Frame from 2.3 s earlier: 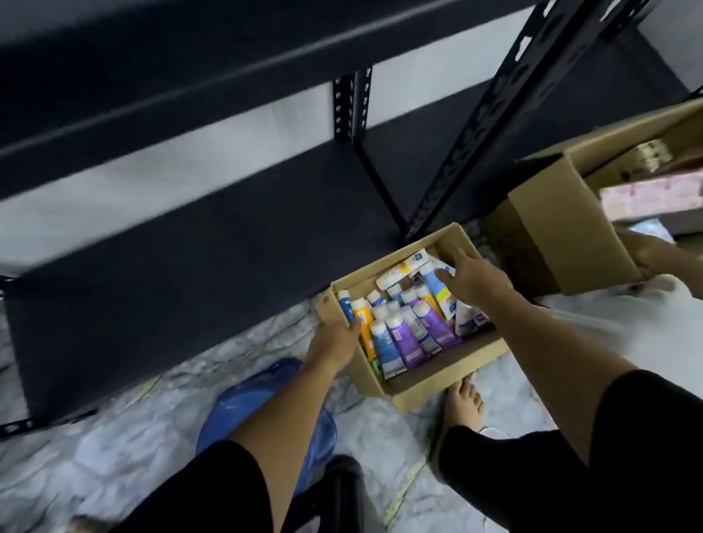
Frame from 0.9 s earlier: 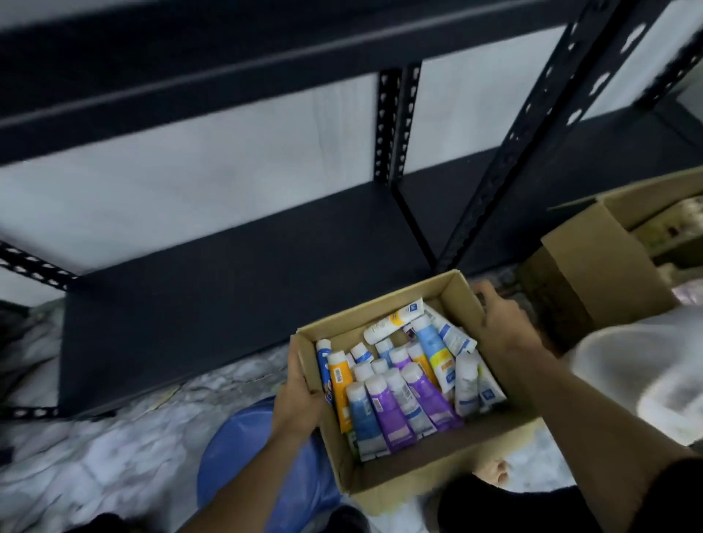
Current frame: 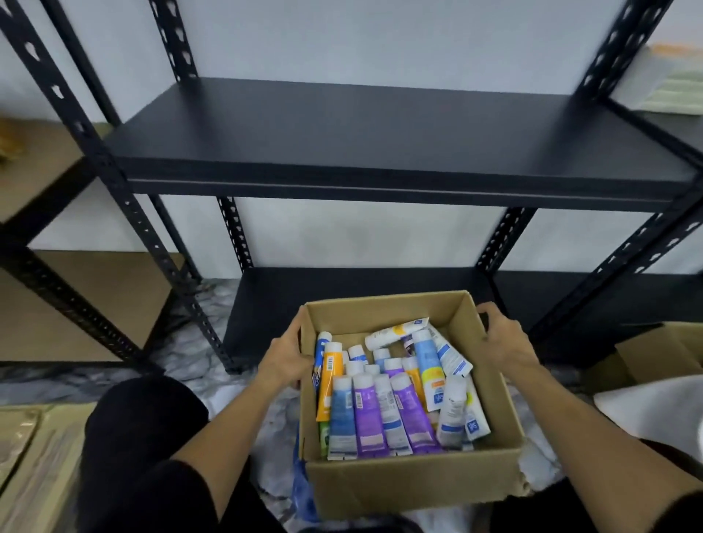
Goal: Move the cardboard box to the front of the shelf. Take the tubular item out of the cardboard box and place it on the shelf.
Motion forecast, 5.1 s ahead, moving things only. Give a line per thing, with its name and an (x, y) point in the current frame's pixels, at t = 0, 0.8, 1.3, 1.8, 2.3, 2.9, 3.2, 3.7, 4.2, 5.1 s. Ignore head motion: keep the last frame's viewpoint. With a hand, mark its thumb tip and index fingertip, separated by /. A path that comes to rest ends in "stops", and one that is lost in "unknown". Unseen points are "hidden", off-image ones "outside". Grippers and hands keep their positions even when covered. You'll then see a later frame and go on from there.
open cardboard box: (404, 401) (348, 428) (352, 431) (353, 436) (363, 425) stops
orange Safi tube: (328, 381) (328, 381) (328, 381) (328, 381) (328, 381) (328, 381) (301, 414) (303, 388) (322, 319) outside
light blue tube: (429, 368) (429, 368) (429, 368) (429, 368) (429, 368) (429, 368) (382, 382) (374, 376) (421, 325) (450, 42)
left hand: (328, 355)/(309, 299) (285, 388)/(264, 330) (280, 390)/(265, 343) (281, 378)/(272, 358) (306, 379)/(298, 340) (308, 395)/(324, 374) (307, 393)/(318, 388) (297, 380)/(310, 364) (315, 301)/(298, 305) (274, 33)/(280, 41)
right hand: (468, 330)/(473, 316) (412, 370)/(419, 354) (415, 388)/(422, 366) (404, 390)/(421, 354) (392, 398)/(393, 362) (383, 408)/(395, 372) (382, 410)/(392, 373) (379, 389)/(378, 365) (420, 325)/(411, 302) outside

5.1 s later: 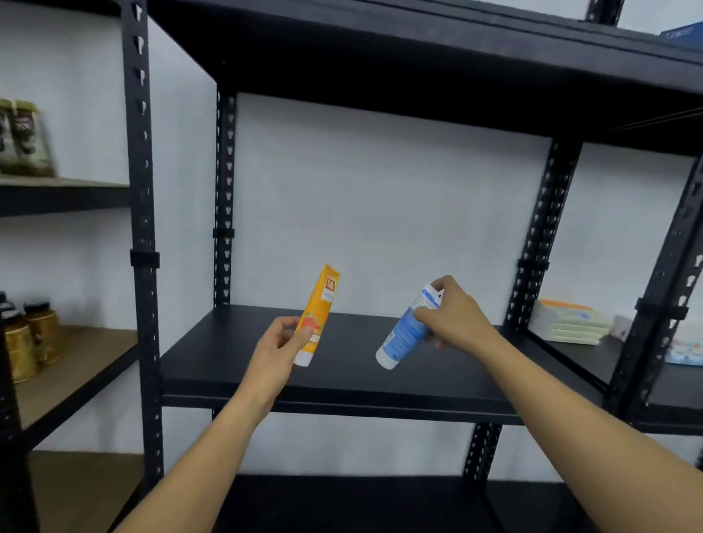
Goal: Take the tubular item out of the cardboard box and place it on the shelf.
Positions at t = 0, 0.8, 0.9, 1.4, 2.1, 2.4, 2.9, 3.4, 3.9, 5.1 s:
orange Safi tube: (317, 314) (279, 273) (276, 272) (280, 292) (283, 309) stops
light blue tube: (409, 326) (353, 292) (345, 289) (325, 307) (323, 313) stops
left hand: (310, 324)/(311, 323) (285, 288)/(272, 270) (282, 287)/(268, 267) (284, 306)/(270, 284) (287, 323)/(270, 299) (281, 325)/(261, 313) (289, 371)/(268, 349) outside/(295, 481) outside outside
right hand: (420, 313)/(427, 293) (357, 273)/(358, 257) (350, 272)/(351, 256) (327, 289)/(328, 273) (322, 305)/(330, 276) (327, 328)/(340, 306) (340, 373)/(347, 362) (353, 503)/(355, 462) outside outside

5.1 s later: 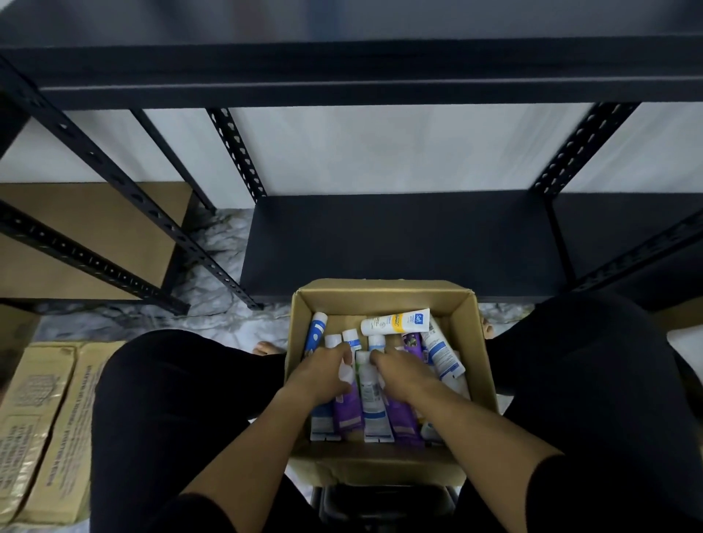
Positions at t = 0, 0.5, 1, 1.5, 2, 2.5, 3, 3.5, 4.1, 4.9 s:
purple tube: (347, 401) (336, 376) (340, 327) (323, 289) (290, 201) outside outside outside outside outside
purple tube: (402, 415) (403, 364) (407, 313) (395, 281) (369, 186) outside outside outside outside outside
left hand: (350, 386)/(348, 362) (331, 366)/(329, 349) (312, 317)/(303, 328) (325, 309)/(319, 312) (310, 258)/(290, 230) outside outside outside outside outside
right hand: (388, 379)/(375, 357) (412, 343)/(420, 344) (431, 313)/(431, 326) (406, 317)/(402, 310) (388, 246)/(386, 220) outside outside outside outside outside

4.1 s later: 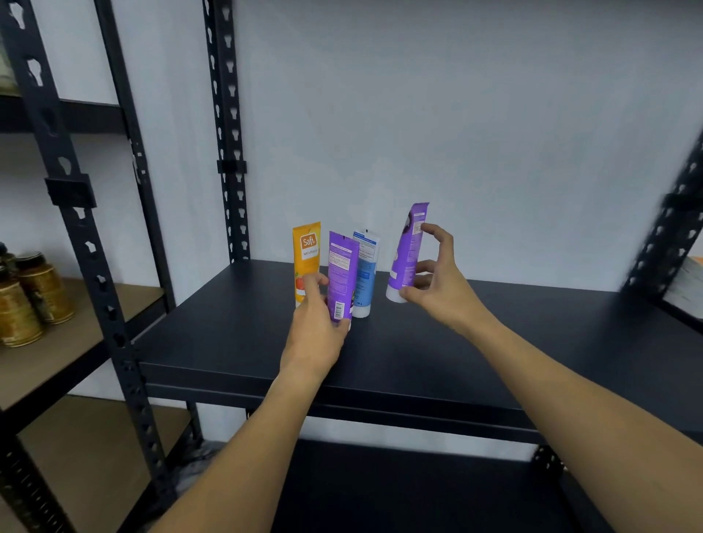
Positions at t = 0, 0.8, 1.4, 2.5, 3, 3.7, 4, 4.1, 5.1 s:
purple tube: (408, 253) (390, 278) stops
left hand: (355, 313)/(330, 279) (353, 312)/(328, 279) (351, 312)/(319, 272) (353, 512)/(335, 454) outside outside outside outside outside
right hand: (391, 288)/(418, 229) (384, 315)/(402, 258) (405, 324)/(421, 282) (420, 508)/(412, 459) outside outside outside outside outside

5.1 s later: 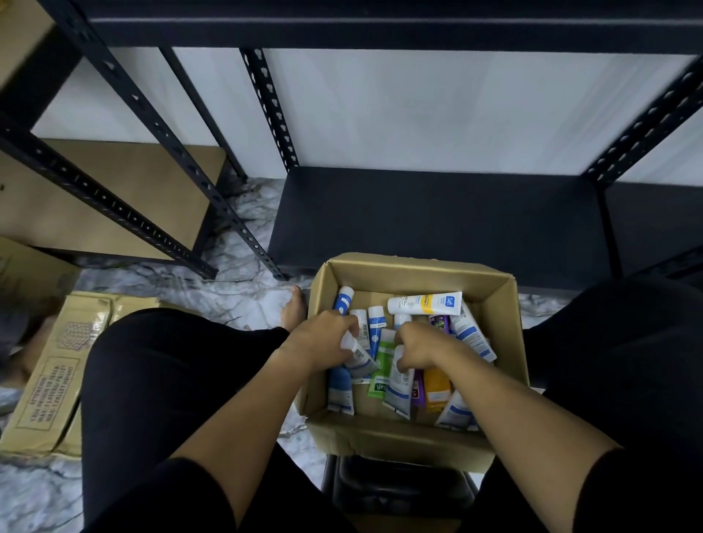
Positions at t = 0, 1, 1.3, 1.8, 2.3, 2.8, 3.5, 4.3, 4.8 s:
white tube with blue and yellow label: (358, 355) (357, 286) (354, 252) (334, 216) (303, 101) outside outside outside outside
white tube with blue and yellow label: (400, 382) (414, 266) (433, 247) (434, 225) (492, 78) outside outside outside outside
left hand: (350, 346)/(355, 331) (338, 277)/(330, 296) (347, 275)/(341, 277) (347, 257)/(330, 246) (320, 177)/(299, 151) outside outside outside outside
right hand: (399, 369)/(397, 350) (438, 279)/(432, 271) (427, 287)/(443, 257) (420, 283)/(447, 230) (464, 186)/(514, 93) outside outside outside outside

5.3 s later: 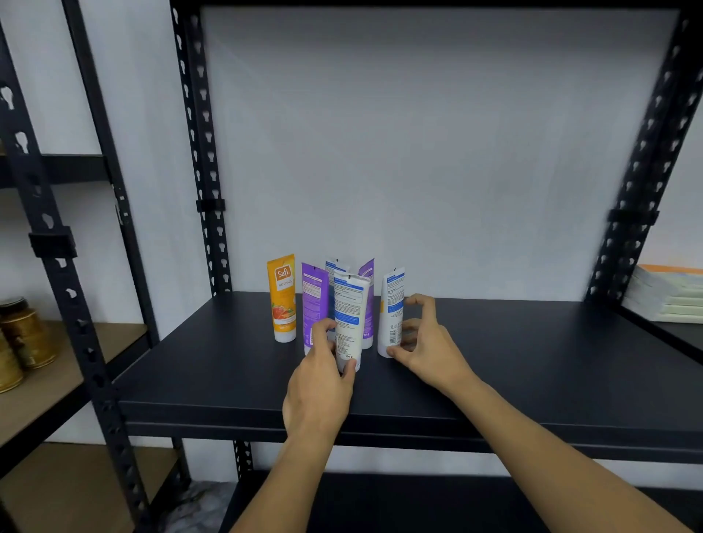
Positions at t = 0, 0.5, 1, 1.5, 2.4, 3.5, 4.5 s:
left hand: (352, 357)/(331, 320) (351, 363)/(333, 336) (350, 435)/(333, 377) outside outside outside outside
right hand: (387, 349)/(402, 304) (397, 361)/(420, 331) (413, 408)/(428, 369) outside outside outside outside

